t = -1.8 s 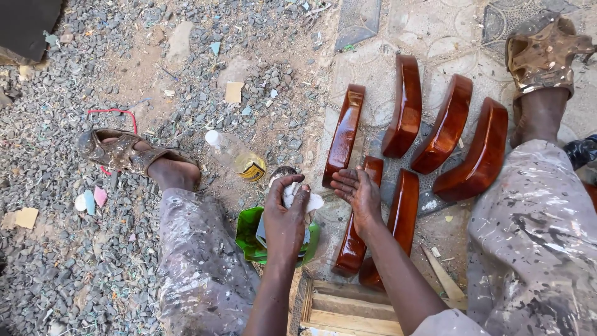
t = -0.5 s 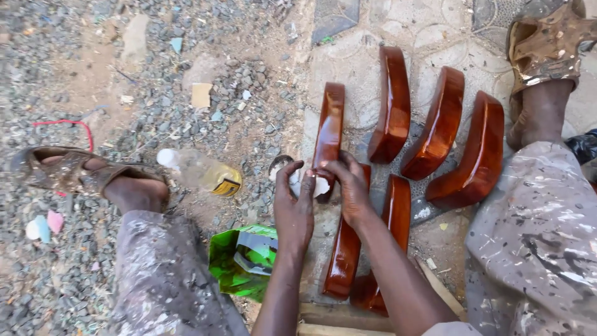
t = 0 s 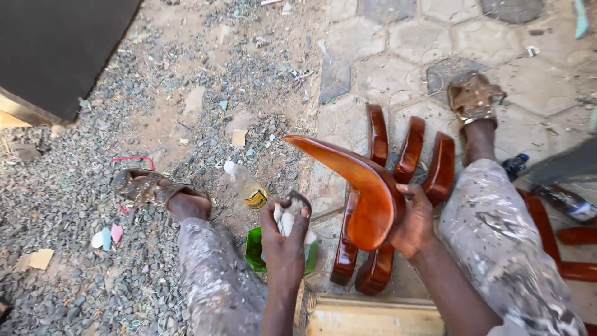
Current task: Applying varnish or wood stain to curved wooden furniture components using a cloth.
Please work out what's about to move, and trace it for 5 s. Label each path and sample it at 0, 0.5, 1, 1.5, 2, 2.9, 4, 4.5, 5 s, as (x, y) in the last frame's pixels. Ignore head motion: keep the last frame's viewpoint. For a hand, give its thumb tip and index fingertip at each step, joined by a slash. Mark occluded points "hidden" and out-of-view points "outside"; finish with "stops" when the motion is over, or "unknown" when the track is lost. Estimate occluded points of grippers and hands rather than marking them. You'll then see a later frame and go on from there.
curved varnished wooden furniture leg: (362, 182) outside outside outside outside outside outside outside outside
white staining cloth: (291, 219) outside outside outside outside outside hidden outside outside
left hand: (303, 216)/(289, 206) outside outside outside outside outside outside outside outside
right hand: (402, 188)/(373, 181) outside/(329, 334) outside outside outside outside outside outside outside

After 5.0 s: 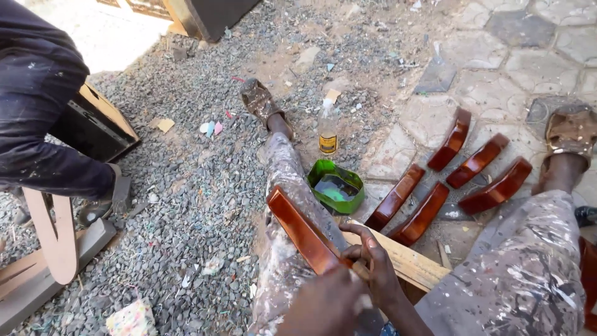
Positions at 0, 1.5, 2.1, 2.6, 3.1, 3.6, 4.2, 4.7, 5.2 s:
curved varnished wooden furniture leg: (311, 241) (441, 150) (452, 150) (437, 176) (411, 202) (413, 197) (430, 217) (430, 216) (423, 209)
white staining cloth: (360, 297) hidden (338, 198) (393, 215) (436, 215) (452, 230) (404, 186) (410, 196) (454, 259)
left hand: (348, 293)/(353, 281) (335, 183)/(332, 180) (342, 193)/(340, 195) (408, 210)/(406, 201) (438, 242)/(454, 228) (445, 263)/(465, 247) (418, 186)/(417, 176) (411, 210)/(420, 199) (452, 275)/(458, 271)
right hand: (362, 253)/(342, 228) (439, 169)/(454, 152) (489, 172)/(467, 163) (478, 198)/(455, 185) (467, 231)/(442, 219) (471, 233)/(442, 221) (465, 234)/(444, 221) (469, 232)/(445, 216) (455, 239)/(437, 227)

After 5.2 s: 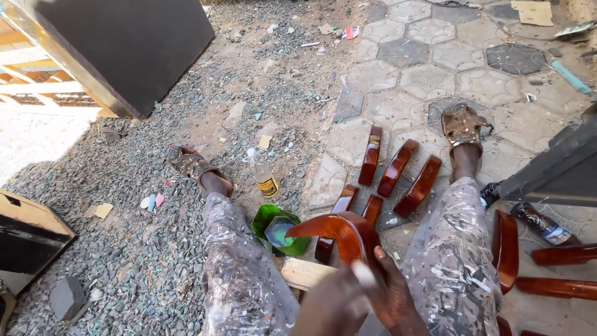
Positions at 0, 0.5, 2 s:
curved varnished wooden furniture leg: (345, 233) (342, 250) (347, 250)
white staining cloth: (362, 280) (297, 212) (354, 296)
left hand: (364, 296)/(367, 291) (305, 213)/(305, 207) (354, 320)/(361, 310)
right hand: (376, 254)/(362, 247) (372, 256)/(356, 251) (369, 258)/(347, 239)

